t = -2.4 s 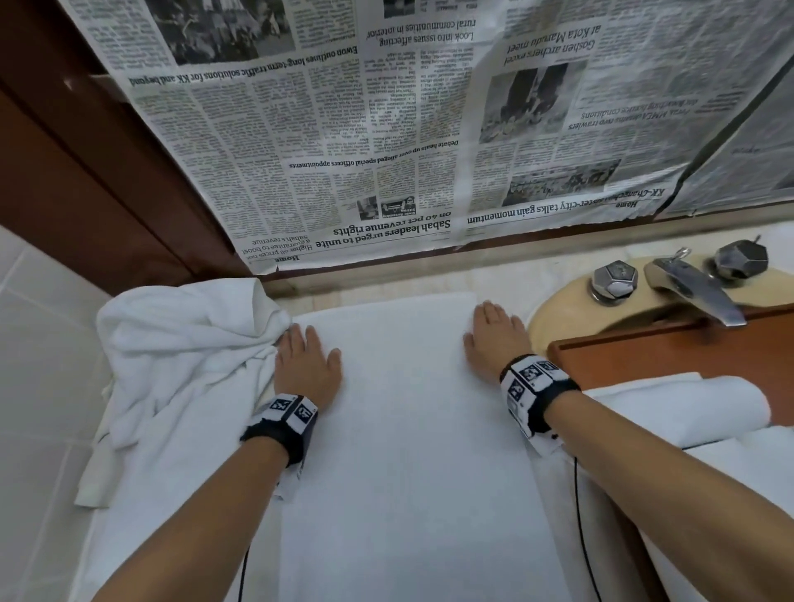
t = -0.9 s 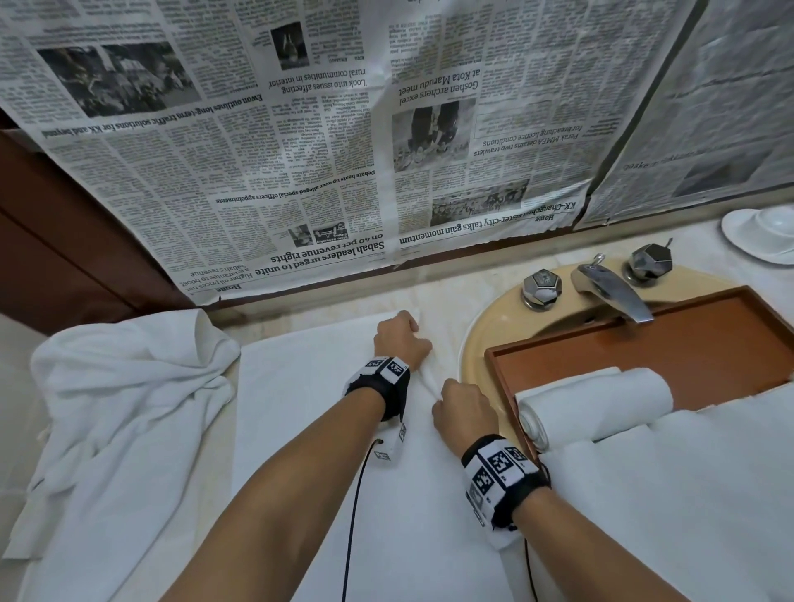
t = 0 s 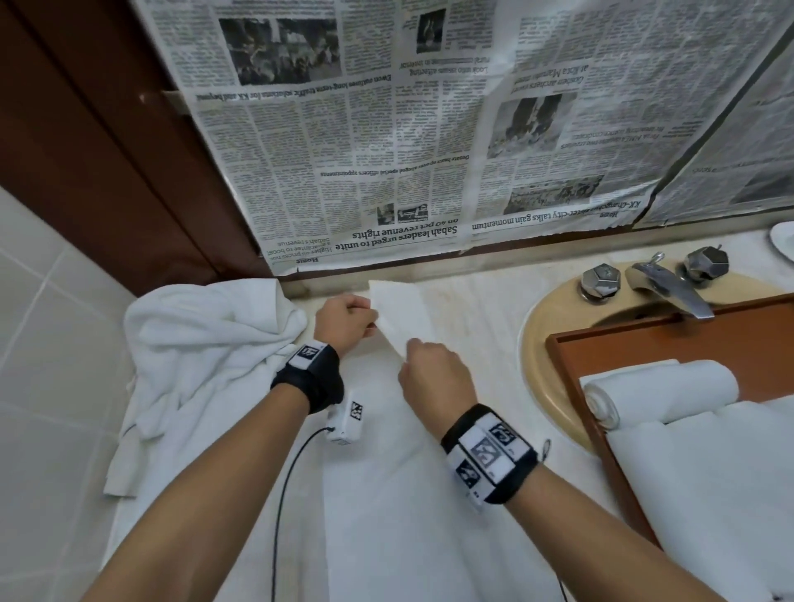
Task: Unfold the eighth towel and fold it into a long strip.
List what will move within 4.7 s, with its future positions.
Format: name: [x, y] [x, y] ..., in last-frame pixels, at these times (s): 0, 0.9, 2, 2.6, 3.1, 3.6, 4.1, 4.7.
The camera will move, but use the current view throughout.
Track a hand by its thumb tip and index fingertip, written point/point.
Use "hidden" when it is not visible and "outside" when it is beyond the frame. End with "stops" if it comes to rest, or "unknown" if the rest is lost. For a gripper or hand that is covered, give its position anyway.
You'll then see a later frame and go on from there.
white towel: [399, 453] [356, 456] [405, 480] [393, 479] [392, 495] [426, 480] [430, 481] [439, 501]
left hand: [374, 316]/[372, 313] [297, 340]/[296, 336] [383, 389]/[363, 398] [348, 403]/[349, 402] [358, 436]/[347, 406] [393, 423]/[371, 383] [409, 501]/[403, 472] [402, 522]/[384, 470]
right hand: [416, 361]/[414, 363] [323, 399]/[330, 396] [418, 485]/[436, 482] [342, 537]/[349, 536] [394, 507]/[401, 480] [444, 431]/[450, 382] [460, 576]/[470, 558] outside

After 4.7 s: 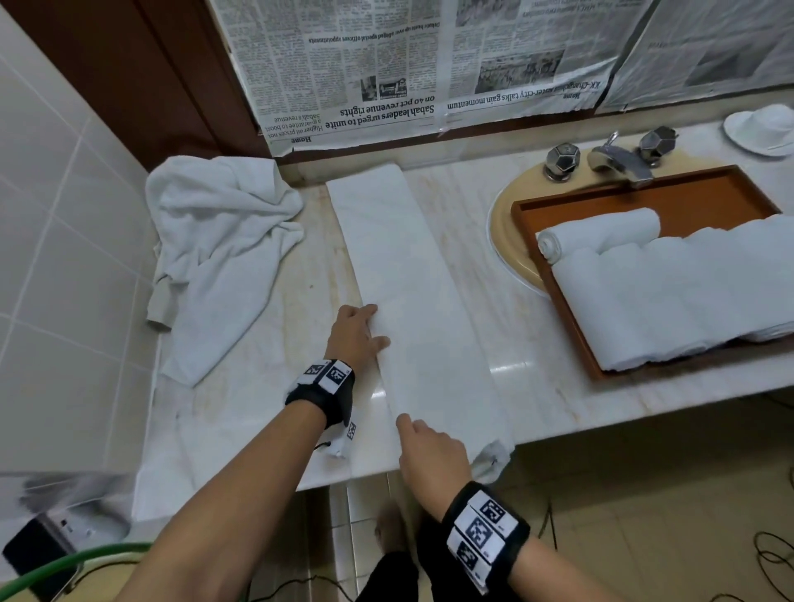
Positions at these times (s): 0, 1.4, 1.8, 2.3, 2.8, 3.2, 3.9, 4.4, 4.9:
white towel: [416, 317] [417, 316] [400, 299] [403, 300] [404, 293] [407, 301] [416, 306] stops
left hand: [388, 339]/[373, 307] [392, 305]/[374, 278] [376, 252]/[362, 230] [385, 268]/[370, 245] [389, 316]/[370, 289] [396, 380]/[390, 373] [417, 423]/[393, 387] [417, 423]/[409, 410] [395, 426]/[403, 418]
right hand: [411, 448]/[404, 427] [412, 312]/[407, 280] [391, 263]/[394, 236] [400, 257]/[402, 229] [434, 329]/[433, 305] [454, 397]/[457, 379] [495, 402]/[501, 401] [479, 393]/[479, 397] [499, 411]/[499, 409]

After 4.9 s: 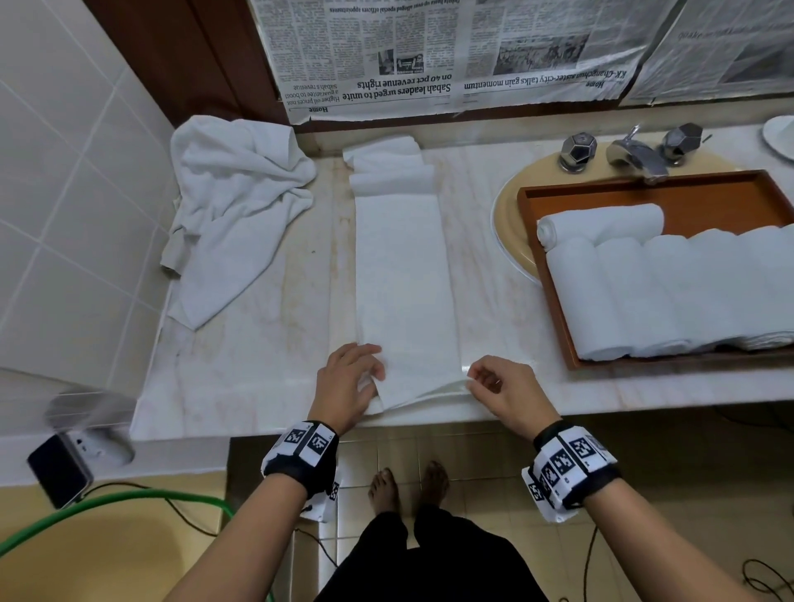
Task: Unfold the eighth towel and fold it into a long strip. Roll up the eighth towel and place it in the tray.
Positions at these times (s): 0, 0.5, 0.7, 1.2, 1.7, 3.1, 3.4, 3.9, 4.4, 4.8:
left hand: [371, 387]/[379, 380] [359, 397]/[369, 394] [354, 405]/[366, 403] [385, 384]/[383, 350] [369, 393]/[364, 358] [390, 411]/[388, 397] [382, 376]/[383, 372] [383, 379]/[383, 372] [377, 365]/[376, 365] [376, 367]/[381, 364]
right hand: [470, 384]/[471, 383] [454, 392]/[453, 384] [450, 394]/[449, 378] [432, 390]/[437, 348] [455, 384]/[455, 353] [444, 409]/[445, 399] [441, 371]/[441, 369] [449, 407]/[446, 385] [449, 361]/[447, 357] [444, 394]/[446, 386]

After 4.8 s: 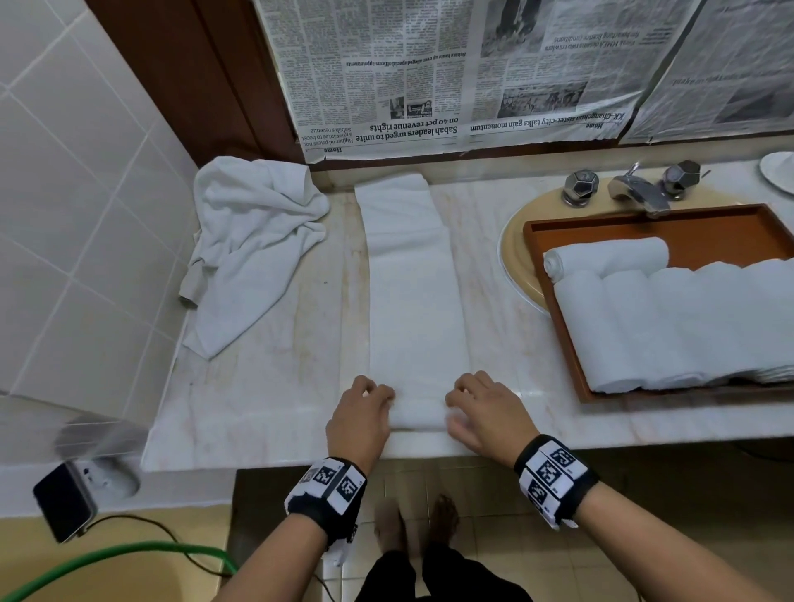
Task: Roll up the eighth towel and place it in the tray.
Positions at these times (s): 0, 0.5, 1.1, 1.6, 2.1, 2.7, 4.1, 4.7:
white towel: [416, 308] [416, 306] [417, 311] [417, 309] [417, 307] [417, 308] [418, 316] [419, 324]
left hand: [387, 398]/[392, 395] [412, 424]/[404, 399] [401, 402]/[383, 421] [412, 413]/[409, 400] [415, 400]/[408, 385] [409, 383]/[403, 381] [418, 399]/[412, 387] [420, 402]/[414, 378]
right hand: [455, 426]/[457, 418] [451, 411]/[448, 401] [446, 403]/[448, 399] [447, 384]/[458, 390] [443, 405]/[443, 390] [443, 406]/[449, 397] [441, 389]/[436, 372] [432, 402]/[441, 390]

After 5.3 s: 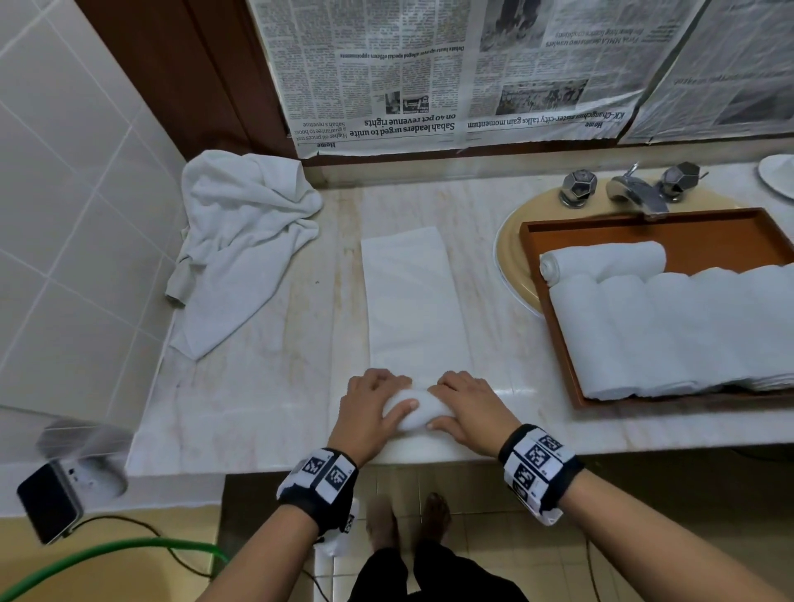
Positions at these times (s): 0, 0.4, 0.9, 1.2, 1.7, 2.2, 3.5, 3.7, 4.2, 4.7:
white towel: [416, 335] [422, 337] [417, 339] [412, 337] [420, 341] [417, 343] [422, 341] [424, 354] [424, 361] [420, 365]
left hand: [414, 400]/[410, 383] [420, 426]/[406, 389] [422, 408]/[400, 390] [416, 390]/[400, 395] [416, 406]/[408, 380] [413, 418]/[405, 379] [423, 398]/[411, 362] [423, 405]/[415, 377] [424, 421]/[412, 376] [423, 413]/[412, 370]
right hand: [426, 420]/[428, 395] [426, 410]/[429, 392] [437, 385]/[437, 387] [428, 410]/[440, 385] [424, 397]/[435, 388] [423, 417]/[431, 384] [426, 398]/[437, 364] [430, 410]/[439, 377] [424, 416]/[439, 387] [426, 420]/[440, 377]

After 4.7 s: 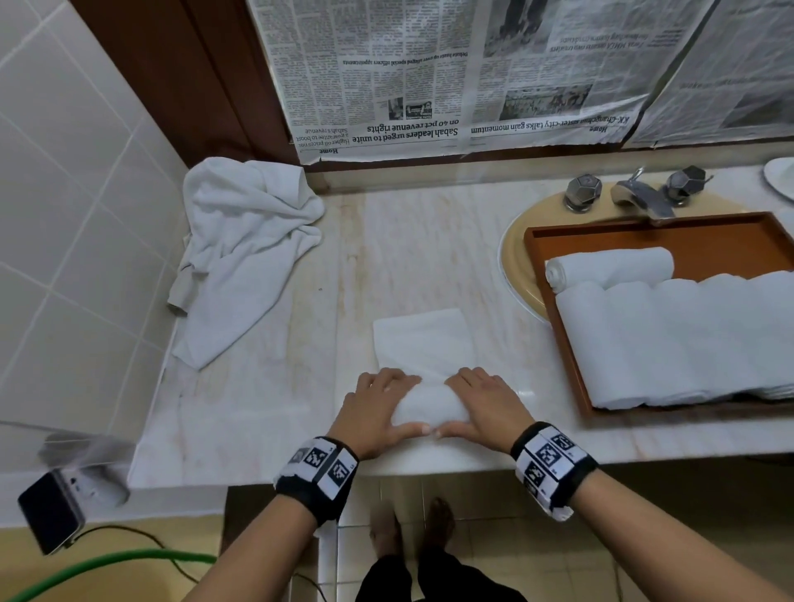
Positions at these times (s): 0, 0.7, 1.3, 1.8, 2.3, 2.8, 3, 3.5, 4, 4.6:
white towel: [426, 375] [431, 381] [429, 380] [431, 392] [436, 400] [431, 389] [430, 387] [438, 404] [448, 385] [585, 261]
left hand: [430, 424]/[417, 379] [432, 428]/[419, 374] [430, 405]/[412, 366] [437, 421]/[417, 394] [440, 424]/[420, 385] [434, 421]/[422, 358] [426, 422]/[417, 357] [424, 442]/[420, 390] [436, 421]/[437, 364] [572, 279]/[572, 237]
right hand: [432, 431]/[446, 387] [441, 423]/[448, 386] [439, 414]/[448, 372] [444, 433]/[455, 378] [441, 433]/[458, 397] [432, 415]/[456, 372] [430, 415]/[448, 365] [434, 434]/[461, 398] [449, 421]/[469, 382] [607, 281]/[596, 247]

